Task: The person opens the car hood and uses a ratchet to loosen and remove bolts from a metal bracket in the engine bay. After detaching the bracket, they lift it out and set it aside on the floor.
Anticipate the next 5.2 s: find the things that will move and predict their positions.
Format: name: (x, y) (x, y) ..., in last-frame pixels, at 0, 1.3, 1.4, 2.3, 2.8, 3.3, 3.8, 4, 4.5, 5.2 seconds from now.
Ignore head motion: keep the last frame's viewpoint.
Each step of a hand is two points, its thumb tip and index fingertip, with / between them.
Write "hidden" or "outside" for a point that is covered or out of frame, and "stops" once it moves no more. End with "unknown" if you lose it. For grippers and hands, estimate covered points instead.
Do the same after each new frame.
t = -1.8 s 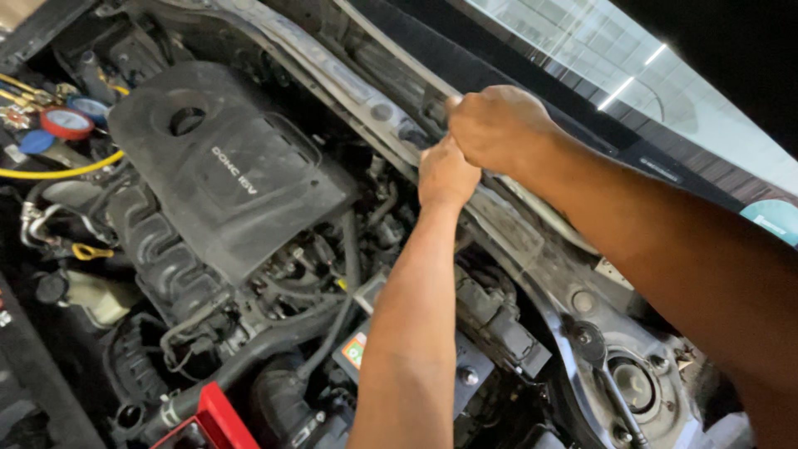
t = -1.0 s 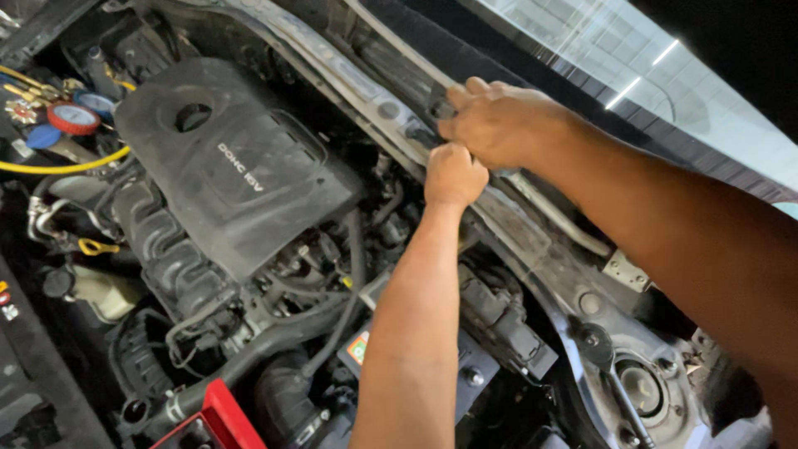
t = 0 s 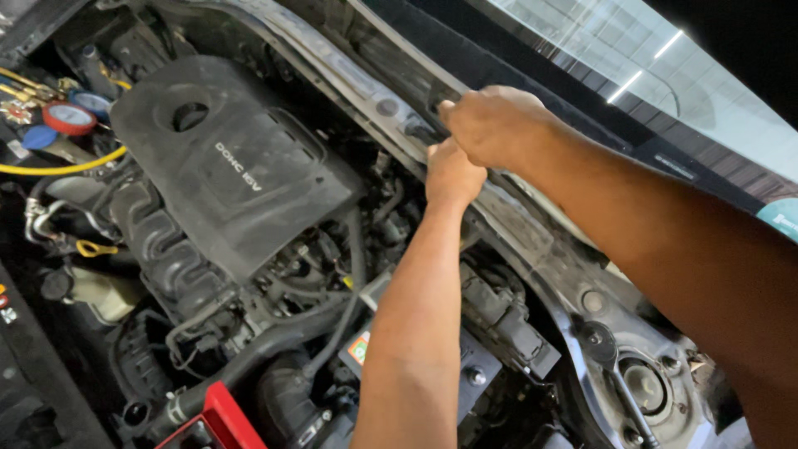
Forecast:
black socket with extension bar: (441, 115) hidden hidden outside outside outside (789, 316) (793, 322) (785, 330) (794, 330)
small metal bolt: hidden outside hidden hidden (564, 437) (598, 398) hidden hidden hidden hidden
left hand: (479, 150)/(482, 141) outside unknown

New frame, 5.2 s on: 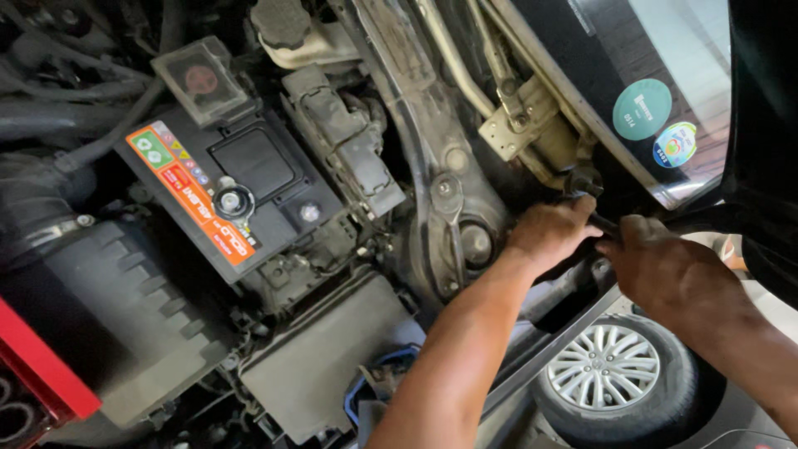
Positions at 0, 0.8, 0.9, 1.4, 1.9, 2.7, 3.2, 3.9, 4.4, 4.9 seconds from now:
black socket with extension bar: (606, 226) (599, 227) (598, 228) (594, 224) (593, 226) (595, 216) stops
left hand: (599, 231)/(588, 208) (593, 233)/(583, 211) (595, 232)/(581, 210) (593, 231)/(584, 207) (590, 227)/(578, 207) (588, 219)/(582, 200) (577, 222)/(569, 206) (573, 223)/(557, 224) unknown
right hand: (610, 254)/(637, 226) (609, 259)/(626, 213) (623, 263)/(611, 230) (609, 263)/(620, 233) (616, 269)/(606, 223) (612, 261)/(609, 248) (614, 263)/(621, 242) (629, 257)/(628, 241) unknown

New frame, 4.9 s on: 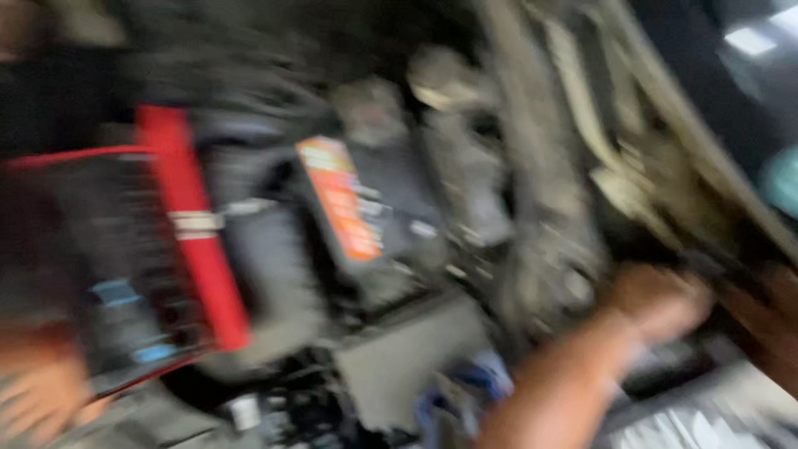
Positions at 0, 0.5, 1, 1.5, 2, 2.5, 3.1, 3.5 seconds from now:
black socket with extension bar: (725, 291) (726, 292) (766, 337) (692, 378) (689, 375) (694, 376) (693, 368) (658, 388)
left hand: (696, 300)/(683, 300) (687, 290)/(677, 291) (700, 295)/(687, 289) (701, 290)/(686, 281) (707, 283)/(710, 281) (722, 281)/(720, 274) (526, 433)/(517, 409) (439, 354)/(444, 331)
right hand: (733, 331)/(754, 313) (751, 357)/(743, 332) outside (706, 438)/(708, 431) (726, 440)/(723, 432) (734, 441)/(727, 432) (758, 418)/(746, 412) (702, 398)/(710, 401)

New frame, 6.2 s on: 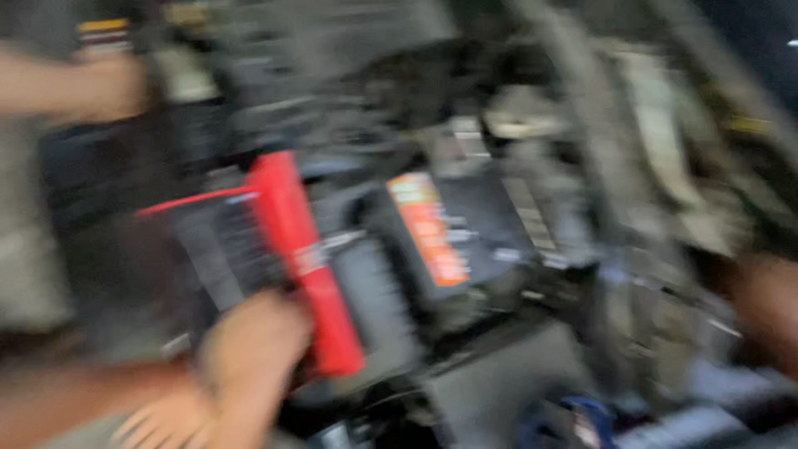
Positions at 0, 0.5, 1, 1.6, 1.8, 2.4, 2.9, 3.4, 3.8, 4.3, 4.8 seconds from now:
metal wiper linkage bracket with motor: (686, 175) (685, 175) (689, 183) (665, 184) (652, 182) (642, 191) (626, 167) (660, 182) (680, 185) (706, 194) (719, 212)
left hand: (291, 302)/(282, 320) (630, 97)/(611, 53) (641, 62)/(625, 19) (586, 67)/(571, 36) (579, 84)/(564, 45) (561, 93)/(543, 55) (563, 60)/(511, 1) (609, 180)/(628, 202) (623, 187)/(680, 188) (702, 183)/(716, 193) (723, 209)/(712, 214)

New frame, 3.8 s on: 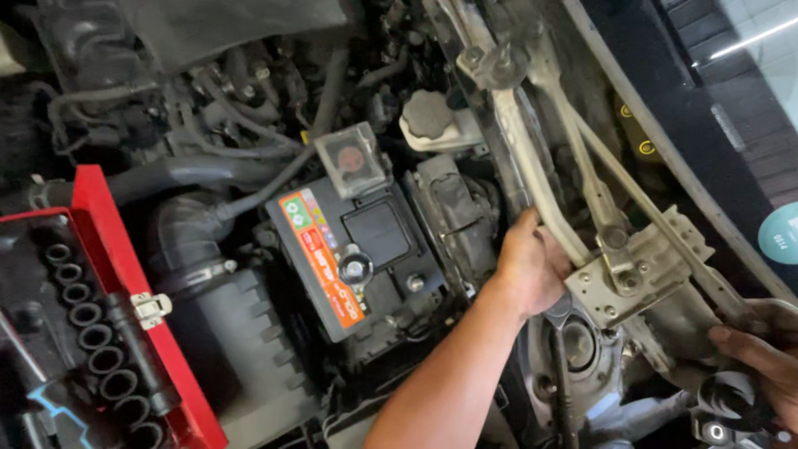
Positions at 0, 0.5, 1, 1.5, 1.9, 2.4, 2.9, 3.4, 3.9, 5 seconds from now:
metal wiper linkage bracket with motor: (596, 206) (619, 212) (631, 229) (638, 232) (646, 235) (647, 233) (643, 230) (649, 226) (585, 235) (593, 227)
left hand: (544, 206)/(596, 209) (616, 205)/(627, 213) (633, 233)/(623, 234) (643, 253)/(621, 239) (638, 269)/(604, 258) (642, 270)/(596, 262) (641, 261)/(591, 258) (639, 267)/(623, 223) (620, 280)/(602, 273) (620, 280)/(585, 258)
right hand: (715, 334)/(716, 317) (736, 346)/(745, 330) (730, 345)/(743, 337) (695, 334)/(711, 350) (684, 335)/(690, 345) (677, 329)/(692, 347) (646, 328)/(671, 320) (657, 324)/(675, 326) (647, 342)/(701, 361) (648, 345)/(694, 366)

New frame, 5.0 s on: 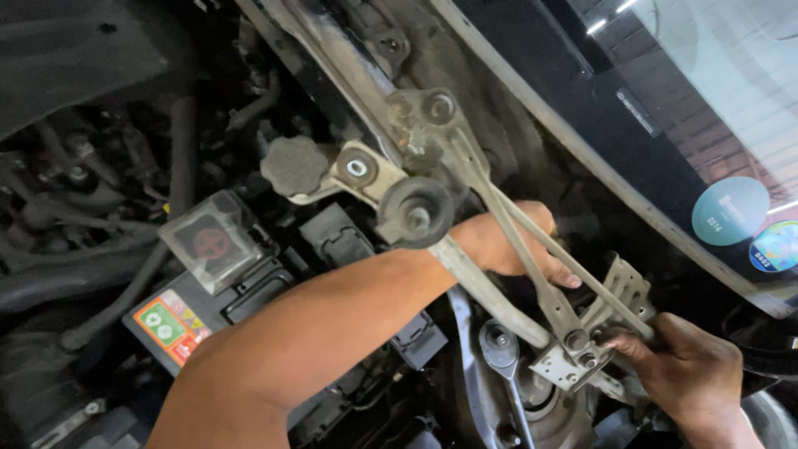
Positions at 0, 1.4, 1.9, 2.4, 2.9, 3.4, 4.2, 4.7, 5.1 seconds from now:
metal wiper linkage bracket with motor: (517, 256) (509, 275) (509, 274) (501, 280) (515, 277) (494, 276) (486, 273) (479, 274) (511, 266)
left hand: (567, 284)/(529, 262) (575, 280)/(552, 263) (571, 284)/(553, 259) (561, 292)/(532, 271) (553, 296)/(531, 271) (580, 287)/(561, 252) (556, 276)/(537, 255) (556, 283)/(537, 261) (545, 243)/(530, 208)
right hand: (610, 339)/(658, 351) (606, 345)/(681, 379) (611, 343)/(684, 377) (608, 344)/(668, 353) (600, 317)/(649, 334) (596, 325)/(662, 351) (591, 322)/(655, 352) (588, 324)/(655, 356) (609, 330)/(673, 370)

